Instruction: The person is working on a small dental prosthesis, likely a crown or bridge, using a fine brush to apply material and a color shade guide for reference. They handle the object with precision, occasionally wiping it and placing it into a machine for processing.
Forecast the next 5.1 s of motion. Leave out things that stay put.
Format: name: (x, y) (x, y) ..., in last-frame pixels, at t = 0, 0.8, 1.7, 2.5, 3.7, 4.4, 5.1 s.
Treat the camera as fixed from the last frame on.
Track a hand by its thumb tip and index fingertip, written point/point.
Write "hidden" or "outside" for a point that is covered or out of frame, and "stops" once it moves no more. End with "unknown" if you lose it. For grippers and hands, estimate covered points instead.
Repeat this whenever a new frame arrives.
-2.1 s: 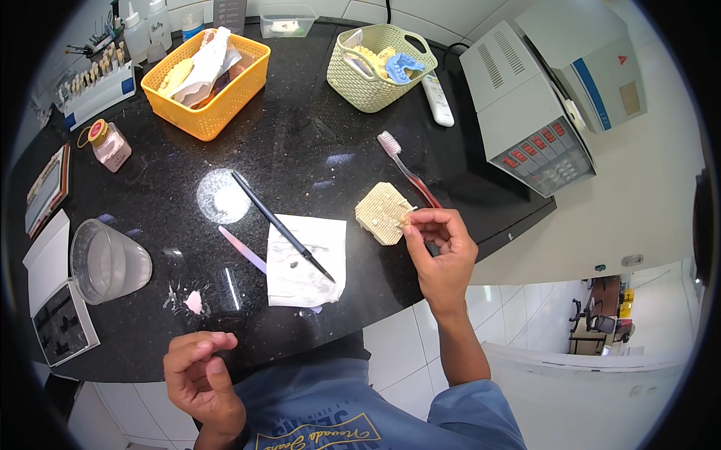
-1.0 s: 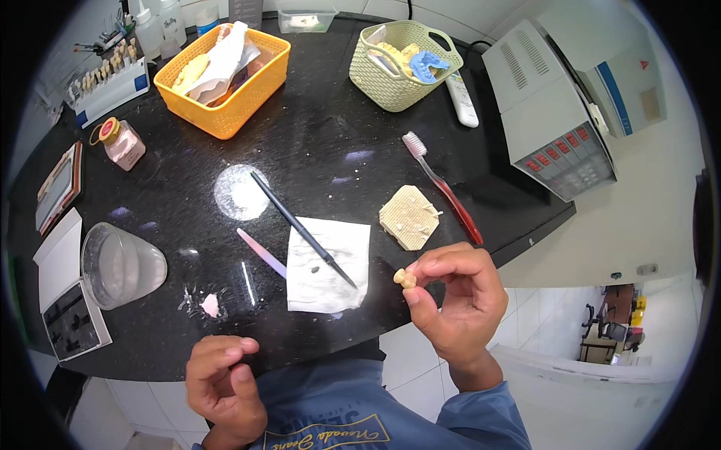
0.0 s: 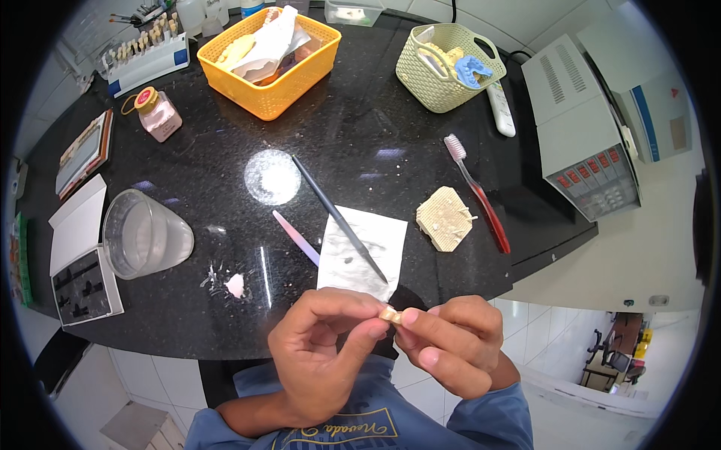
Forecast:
small ivory dental bridge: (391, 316) (384, 316) (383, 319) (131, 365) (79, 330) (103, 370) (95, 365)
clear plastic cup of water: (148, 235) (148, 235) (148, 235) (166, 227) (183, 232) stops
left hand: (380, 325)/(366, 308) (373, 322)/(359, 305) (380, 335)/(369, 299) (136, 369)/(119, 356) (82, 332)/(74, 326) (103, 373)/(98, 354) (96, 367)/(90, 349)
right hand: (395, 328)/(421, 347) (384, 321)/(389, 327) (392, 334)/(384, 334) (84, 251)/(63, 242) (79, 296)/(75, 286) (82, 133)/(84, 115) (107, 170)/(97, 122)

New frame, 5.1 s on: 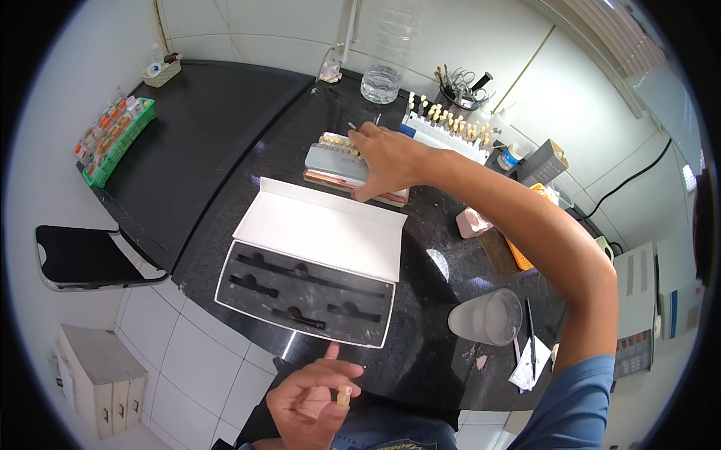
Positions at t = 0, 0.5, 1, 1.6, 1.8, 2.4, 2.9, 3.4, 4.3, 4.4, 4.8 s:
small ivory dental bridge: (344, 395) (293, 346) (301, 364) (253, 283) (261, 288) (271, 289) (271, 292) (291, 324) (368, 318) stops
open white box with black foam insert: (313, 264) (313, 264) (313, 241) (275, 149) (285, 125) (322, 113) stops
gray VITA shade guide stacked on red booklet: (351, 168) (388, 174) (397, 171) (397, 171) (397, 171) (393, 177) (378, 214) (371, 215) (404, 184) stops
short fine black brush: hidden hidden hidden hidden hidden hidden hidden hidden (475, 159) (504, 180) (580, 312)
small metallic brush cap: (353, 126) (394, 134) hidden hidden hidden hidden (387, 161) (373, 162) hidden hidden hidden
left hand: (348, 397)/(340, 375) (293, 355)/(287, 329) (298, 368)/(293, 344) (249, 286)/(248, 271) (258, 288)/(255, 275) (270, 292)/(267, 278) (267, 295)/(266, 279) (291, 328)/(284, 311) (358, 327)/(361, 313) stops
right hand: (360, 194)/(357, 135) (394, 204)/(395, 142) (391, 210)/(372, 178) (332, 89)/(318, 80) (346, 79)/(334, 73) (364, 152)/(402, 119) (375, 245)/(396, 188) (384, 248)/(388, 176) (479, 163)/(462, 150) (509, 187)/(496, 180) (577, 316)/(594, 298)

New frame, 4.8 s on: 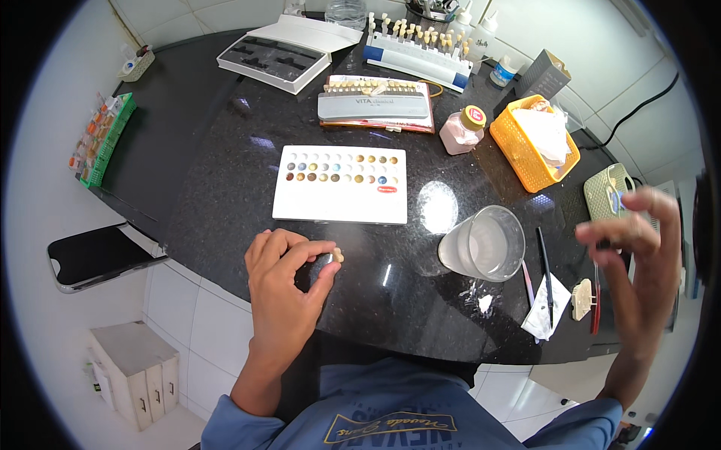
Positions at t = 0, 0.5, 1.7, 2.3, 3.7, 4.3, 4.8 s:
small ivory dental bridge: (338, 255) (334, 256) (334, 256) (334, 256) (328, 275) (348, 296) (354, 293)
short fine black brush: (603, 244) (543, 355) (447, 347) (527, 318) (404, 187) (405, 191) (392, 136)
small metallic brush cap: hidden hidden (434, 341) (255, 149) (285, 96) stops
left hand: (334, 266)/(330, 251) (324, 273)/(315, 248) (403, 333)/(405, 325) (254, 147)/(251, 140) (327, 290)/(321, 267) (346, 307)/(340, 281) (352, 303)/(344, 278)
right hand: (599, 249)/(620, 225) (530, 358)/(541, 344) (436, 351)/(454, 342) (521, 323)/(535, 316) (424, 186)/(412, 176) (429, 185)/(417, 178) (412, 130)/(401, 122)

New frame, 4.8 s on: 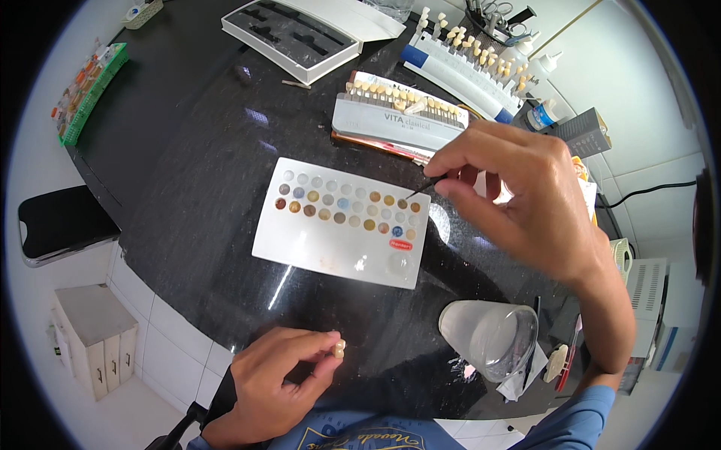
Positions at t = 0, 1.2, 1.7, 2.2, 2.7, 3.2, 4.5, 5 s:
small ivory dental bridge: (339, 349) (340, 353) (339, 354) (339, 351) (406, 394) stops
short fine black brush: (428, 184) (433, 207) (418, 253) (456, 245) (520, 436) (423, 406) stops
left hand: (335, 355)/(331, 334) (337, 359)/(328, 343) (335, 359)/(325, 342) (335, 357)/(327, 339) (394, 397)/(407, 382) stops
right hand: (455, 185)/(446, 172) (459, 213)/(447, 197) (452, 258)/(440, 244) (482, 252)/(475, 230) (518, 441)/(537, 434) (423, 410)/(441, 409) stops

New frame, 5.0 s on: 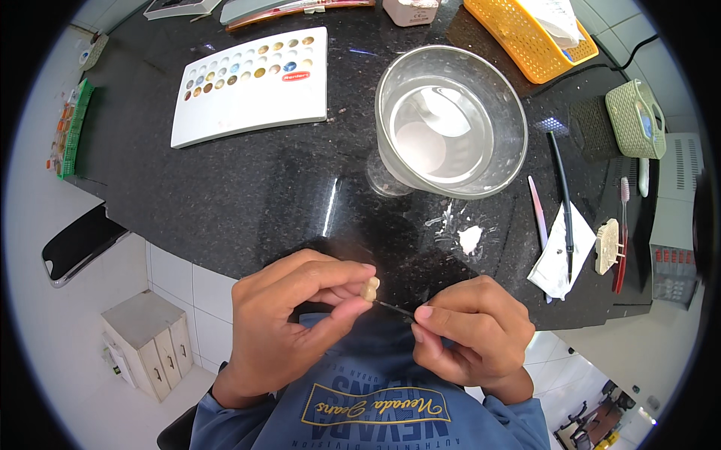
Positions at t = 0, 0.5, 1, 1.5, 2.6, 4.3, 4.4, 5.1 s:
small ivory dental bridge: (371, 289) (372, 289) (375, 288) (316, 247) hidden (288, 235) stops
short fine black brush: (399, 310) (395, 309) (496, 326) outside (201, 66) (330, 92) stops
left hand: (366, 302)/(366, 268) (368, 305)/(368, 269) (367, 300)/(370, 269) (316, 269)/(307, 231) (297, 261)/(283, 227) (289, 246)/(269, 219) stops
right hand: (409, 321)/(421, 310) (411, 323)/(419, 312) (492, 336)/(523, 320) outside (226, 53)/(204, 48) (372, 91)/(347, 68) (373, 93)/(348, 69) (365, 92)/(345, 71)

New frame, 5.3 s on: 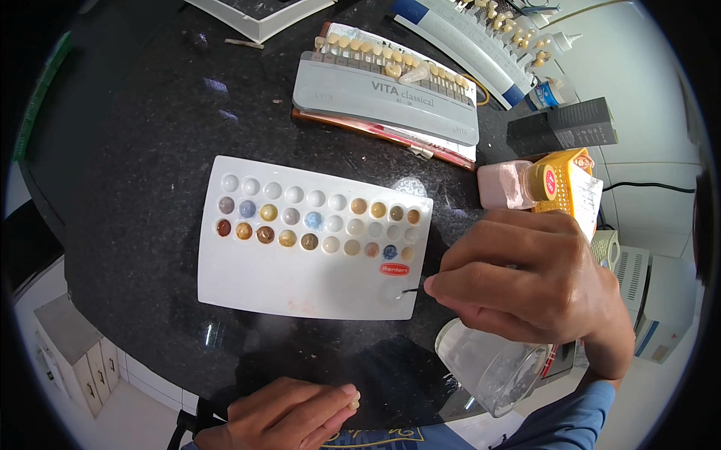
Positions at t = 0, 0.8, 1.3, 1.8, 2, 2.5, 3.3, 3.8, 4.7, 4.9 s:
small ivory dental bridge: (355, 399) (354, 400) (353, 400) (353, 400) (352, 400) (380, 408) (413, 413) stops
short fine black brush: (412, 290) (414, 287) (411, 289) (412, 289) (528, 365) (617, 416) (426, 420) stops
right hand: (451, 306)/(447, 288) (450, 309)/(445, 285) (450, 314)/(443, 285) (447, 313)/(444, 285) (485, 280)/(492, 264) (608, 427)/(624, 408) (426, 423)/(444, 424) stops

